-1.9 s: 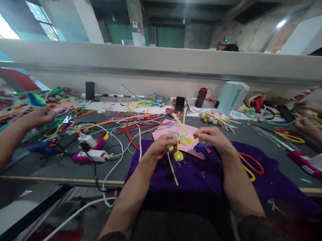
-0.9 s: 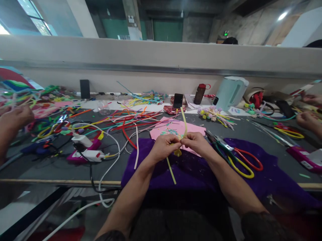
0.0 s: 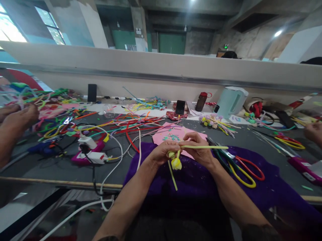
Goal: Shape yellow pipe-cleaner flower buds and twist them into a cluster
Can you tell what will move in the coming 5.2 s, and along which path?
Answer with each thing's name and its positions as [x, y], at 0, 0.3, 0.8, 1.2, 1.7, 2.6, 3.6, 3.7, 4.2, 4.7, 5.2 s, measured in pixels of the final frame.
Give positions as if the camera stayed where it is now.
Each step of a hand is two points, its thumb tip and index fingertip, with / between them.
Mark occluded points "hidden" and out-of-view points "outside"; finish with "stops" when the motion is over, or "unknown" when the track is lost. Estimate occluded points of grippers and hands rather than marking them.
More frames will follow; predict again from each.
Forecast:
yellow pipe-cleaner flower bud cluster: [178, 153] [179, 153] [183, 150] [182, 152] [180, 146] [181, 150] [182, 149] [181, 149] [182, 143] [179, 146] [178, 150]
left hand: [181, 149]/[180, 154] [182, 149]/[181, 152] [185, 148]/[185, 152] [183, 145]/[183, 154] [181, 142]/[179, 147] [184, 150]/[181, 153] [184, 147]/[182, 151] [183, 148]/[181, 150] [183, 146]/[183, 148] [179, 142]/[179, 145] [180, 144]/[180, 147]
right hand: [185, 149]/[180, 145] [185, 149]/[182, 150] [186, 145]/[189, 150] [185, 145]/[188, 151] [192, 140]/[191, 136] [184, 145]/[182, 145] [184, 145]/[181, 144] [184, 145]/[180, 143] [183, 142]/[186, 147] [186, 141]/[186, 143] [184, 147]/[181, 143]

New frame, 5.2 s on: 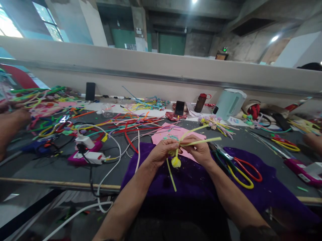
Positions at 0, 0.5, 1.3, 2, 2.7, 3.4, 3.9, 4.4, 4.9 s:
yellow pipe-cleaner flower bud cluster: [178, 151] [177, 152] [179, 152] [174, 154] [181, 150] [176, 150] [173, 156] [177, 152] [182, 154]
left hand: [180, 145]/[180, 147] [181, 149]/[179, 152] [183, 149]/[181, 152] [180, 149]/[179, 151] [184, 151]/[184, 153] [179, 149]/[179, 151] [180, 152]/[178, 154] [181, 150]/[181, 151] [179, 142]/[183, 150]
right hand: [184, 147]/[181, 144] [184, 148]/[180, 144] [186, 144]/[188, 149] [183, 151]/[179, 145] [186, 147]/[185, 150] [184, 149]/[180, 141] [184, 151]/[180, 149] [184, 148]/[182, 150] [186, 147]/[188, 151]

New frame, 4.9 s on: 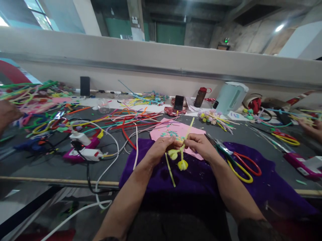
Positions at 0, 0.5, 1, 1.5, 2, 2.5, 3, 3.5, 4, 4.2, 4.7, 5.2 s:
yellow pipe-cleaner flower bud cluster: [180, 150] [179, 151] [176, 145] [177, 144] [178, 146] [178, 145] [177, 145] [176, 147] [159, 141] [153, 139] [153, 136] [155, 132]
left hand: [177, 138]/[182, 146] [182, 149]/[179, 153] [179, 141]/[176, 146] [178, 141]/[179, 144] [179, 143]/[178, 146] [179, 143]/[178, 145] [179, 142]/[176, 142] [177, 141]/[175, 143] [155, 130]/[156, 132] [150, 129]/[151, 130] [152, 128]/[154, 130] [154, 127]/[155, 128]
right hand: [185, 143]/[187, 147] [182, 144]/[182, 147] [180, 142]/[180, 147] [180, 145]/[180, 148] [180, 147]/[181, 150] [179, 146]/[182, 150] [179, 146]/[181, 150] [179, 146]/[182, 151] [176, 149]/[171, 147] [172, 147]/[166, 146] [171, 142]/[169, 142] [190, 127]/[189, 128]

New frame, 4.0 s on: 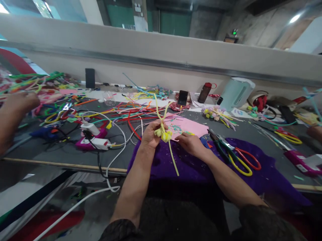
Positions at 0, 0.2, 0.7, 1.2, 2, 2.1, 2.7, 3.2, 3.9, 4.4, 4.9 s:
yellow pipe-cleaner flower bud cluster: [165, 133] [159, 130] [160, 128] [161, 124] [180, 131] [180, 132] [180, 132] [180, 132] [179, 132] [178, 130] [178, 127]
left hand: [161, 122]/[162, 124] [156, 120]/[158, 122] [158, 120]/[160, 122] [160, 119]/[161, 120] [182, 130]/[182, 130] [181, 130]/[182, 130] [181, 131]/[181, 129] [181, 130]/[181, 129] [180, 129]/[180, 130] [178, 127]/[178, 128] [177, 128]/[177, 126]
right hand: [180, 141]/[175, 140] [176, 140]/[170, 138] [175, 135]/[173, 135] [194, 121]/[193, 122] [184, 128]/[184, 127] [183, 129]/[184, 126] [182, 130]/[183, 129] [181, 129]/[184, 129] [182, 129]/[182, 129] [185, 128]/[182, 125] [188, 126]/[186, 123]

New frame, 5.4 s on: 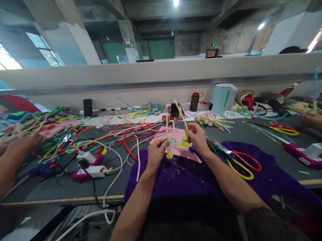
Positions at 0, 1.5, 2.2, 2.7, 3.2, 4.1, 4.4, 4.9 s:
yellow pipe-cleaner flower bud cluster: [169, 143] [171, 147] stops
left hand: [169, 142]/[169, 141] [172, 144]/[171, 146] [169, 144]/[170, 145] [171, 145]/[170, 147] [171, 145]/[171, 147] [171, 147]/[171, 148] [171, 149]/[173, 149] [172, 147]/[172, 148]
right hand: [187, 132]/[186, 127] [174, 146]/[172, 148] [171, 146]/[175, 150] [173, 147]/[175, 150] [174, 148]/[175, 150] [173, 147]/[172, 145] [174, 150]/[172, 147] [174, 148]/[174, 146]

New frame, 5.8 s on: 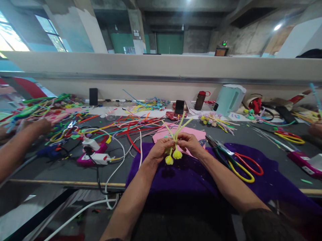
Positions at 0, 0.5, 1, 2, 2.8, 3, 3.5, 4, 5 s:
right hand: [177, 143]/[175, 140] [178, 143]/[178, 141] [177, 143]/[178, 141] [178, 140]/[180, 141] [179, 141]/[180, 141] [178, 142]/[179, 141] [178, 143]/[177, 141] [177, 143]/[175, 140] [178, 143]/[180, 145]

